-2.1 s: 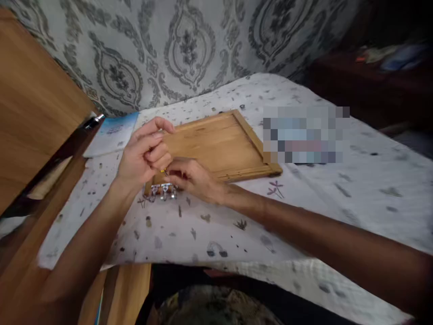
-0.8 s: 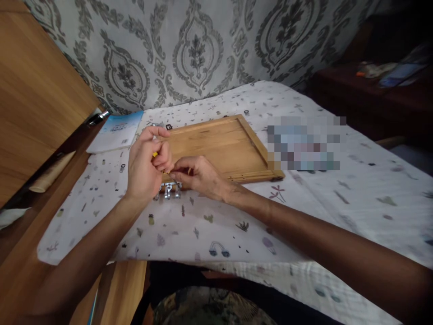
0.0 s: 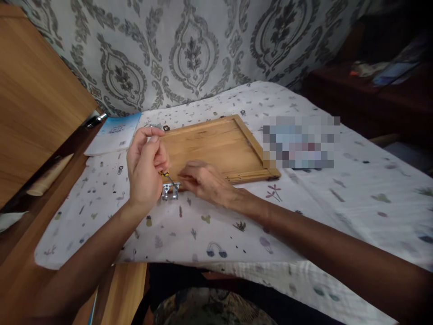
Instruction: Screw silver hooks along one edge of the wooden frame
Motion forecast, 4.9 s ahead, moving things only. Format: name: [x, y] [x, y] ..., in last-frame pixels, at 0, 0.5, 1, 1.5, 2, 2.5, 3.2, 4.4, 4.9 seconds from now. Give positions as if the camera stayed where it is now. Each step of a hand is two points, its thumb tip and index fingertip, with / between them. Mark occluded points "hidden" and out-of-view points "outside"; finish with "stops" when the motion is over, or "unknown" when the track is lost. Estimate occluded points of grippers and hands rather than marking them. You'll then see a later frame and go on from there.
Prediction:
yellow-handled screwdriver: [164, 172] [161, 164] [163, 168] [165, 170] [164, 165] [165, 171] [163, 173] [158, 166] [161, 173]
left hand: [161, 135]/[163, 140] [157, 121]/[164, 130] [168, 123]/[166, 135] [169, 124]/[165, 130] [174, 125]/[177, 138] [161, 123]/[166, 142] [159, 134]/[159, 139] [167, 151]/[174, 142] [152, 132]/[153, 143]
right hand: [181, 180]/[178, 181] [183, 187]/[183, 189] [183, 189]/[181, 191] stops

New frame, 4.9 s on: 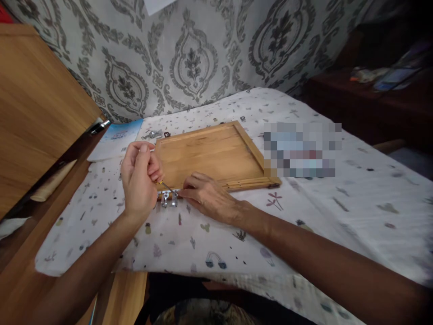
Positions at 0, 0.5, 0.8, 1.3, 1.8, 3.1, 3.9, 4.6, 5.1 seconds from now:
yellow-handled screwdriver: [160, 181] [160, 176] [158, 180] [160, 173] [162, 181] [163, 177] [158, 188] [136, 176] [153, 177]
left hand: [151, 141]/[152, 152] [164, 146]/[165, 150] [160, 142]/[158, 151] [170, 144]/[169, 148] [160, 131]/[165, 150] [174, 141]/[171, 154] [163, 136]/[163, 156] [128, 134]/[129, 152] [150, 136]/[151, 154]

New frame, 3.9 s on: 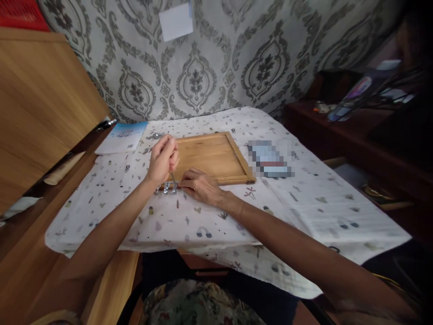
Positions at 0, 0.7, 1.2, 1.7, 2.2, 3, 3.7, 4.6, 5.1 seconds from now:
yellow-handled screwdriver: [170, 172] [155, 162] [167, 164] [168, 164] [170, 162] [173, 163] [175, 164] [171, 154] [174, 164]
left hand: [179, 136]/[174, 151] [153, 132]/[151, 145] [168, 136]/[166, 149] [168, 137]/[166, 150] [176, 138]/[173, 150] [180, 146]/[185, 142] [174, 130]/[176, 143] [166, 112]/[169, 132] [171, 124]/[172, 141]
right hand: [181, 187]/[178, 188] [181, 187]/[178, 188] [181, 187]/[178, 188] [181, 187]/[178, 188] [181, 186]/[178, 187] [177, 180]/[175, 178] [181, 177]/[179, 181] [179, 184]/[180, 187] [180, 184]/[179, 187]

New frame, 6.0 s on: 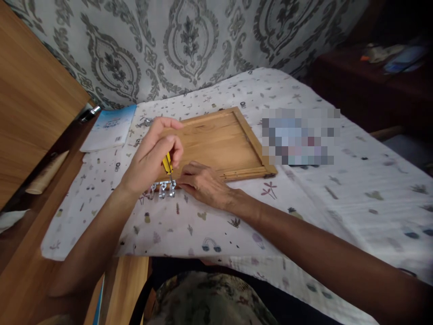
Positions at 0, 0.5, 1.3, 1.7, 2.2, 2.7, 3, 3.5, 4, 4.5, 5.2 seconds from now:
yellow-handled screwdriver: [167, 165] [169, 175] [139, 160] hidden hidden hidden hidden hidden hidden hidden hidden
silver hook: hidden hidden hidden hidden hidden hidden hidden hidden [139, 120] [177, 164] [182, 191]
left hand: [178, 133]/[181, 130] [173, 119]/[171, 142] [119, 99]/[122, 118] [138, 147]/[141, 149] [138, 146]/[134, 143] [145, 144]/[141, 141] [146, 131]/[141, 127] [155, 127]/[151, 124] [142, 119]/[139, 117] [175, 159]/[169, 166] [174, 176]/[176, 181]
right hand: [178, 184]/[179, 188] [178, 185]/[179, 187] [189, 160]/[182, 156] [188, 173]/[179, 171] [188, 173]/[181, 176] [189, 173]/[181, 177] [188, 174]/[182, 178] [189, 174]/[183, 179] [189, 174]/[183, 180] [183, 175]/[179, 171] [183, 202]/[185, 211]

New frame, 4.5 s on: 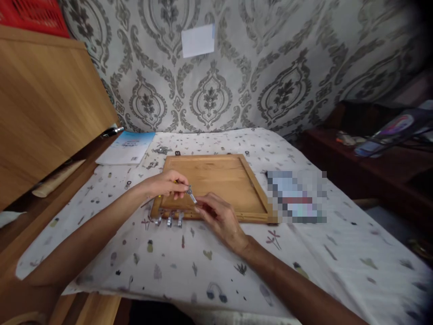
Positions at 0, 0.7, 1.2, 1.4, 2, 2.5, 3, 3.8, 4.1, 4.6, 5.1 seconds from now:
yellow-handled screwdriver: hidden hidden [177, 204] [177, 204] [176, 205] [176, 205] [176, 205] [176, 204] [176, 204] [152, 193] [129, 182]
silver hook: [191, 195] [191, 223] [191, 219] stops
left hand: [192, 191]/[184, 196] [184, 206]/[185, 211] [187, 209]/[188, 214] [187, 209]/[188, 214] [188, 210]/[186, 213] [190, 209]/[185, 214] [189, 209]/[186, 215] [190, 209]/[185, 215] [190, 209]/[186, 215] [169, 174]/[168, 183] [158, 175]/[155, 183]
right hand: [196, 207]/[192, 203] [191, 235]/[192, 245] [190, 228]/[191, 239] [190, 229]/[190, 238] [192, 228]/[191, 238] [193, 227]/[191, 236] [194, 226]/[191, 237] [207, 220]/[197, 218] [207, 223]/[196, 220] stops

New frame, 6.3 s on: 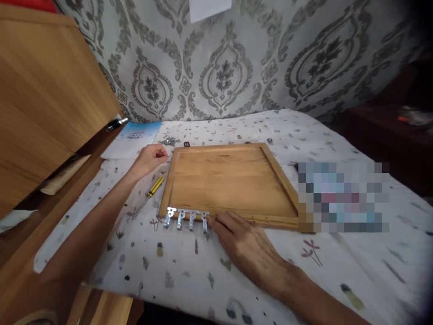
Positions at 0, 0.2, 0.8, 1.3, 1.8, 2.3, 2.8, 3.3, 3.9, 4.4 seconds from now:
left hand: [168, 159]/[167, 160] [185, 185]/[182, 184] [206, 214]/[203, 216] [207, 216]/[204, 216] [207, 215]/[205, 216] [207, 217]/[205, 216] [208, 217]/[204, 213] [208, 219]/[202, 214] [204, 213]/[211, 216] [204, 213]/[202, 221]

